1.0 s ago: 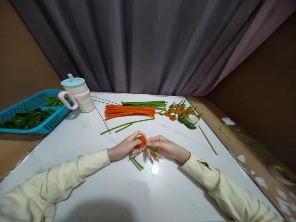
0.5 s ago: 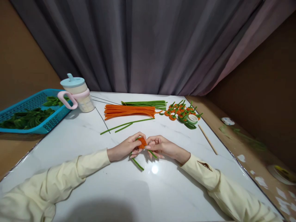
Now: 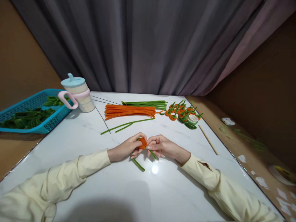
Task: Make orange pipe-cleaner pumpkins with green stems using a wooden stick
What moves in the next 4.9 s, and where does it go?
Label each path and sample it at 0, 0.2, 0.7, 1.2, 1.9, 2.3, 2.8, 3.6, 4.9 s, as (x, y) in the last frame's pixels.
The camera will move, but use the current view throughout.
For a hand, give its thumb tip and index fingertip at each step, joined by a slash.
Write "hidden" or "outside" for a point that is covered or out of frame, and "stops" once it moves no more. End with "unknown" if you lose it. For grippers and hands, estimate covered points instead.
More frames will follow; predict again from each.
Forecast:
right hand: (148, 148)/(148, 148) (148, 146)/(146, 147) (146, 147)/(149, 150) (147, 146)/(149, 150) (148, 147)/(150, 150) (145, 149)/(148, 155) (148, 148)/(148, 150) stops

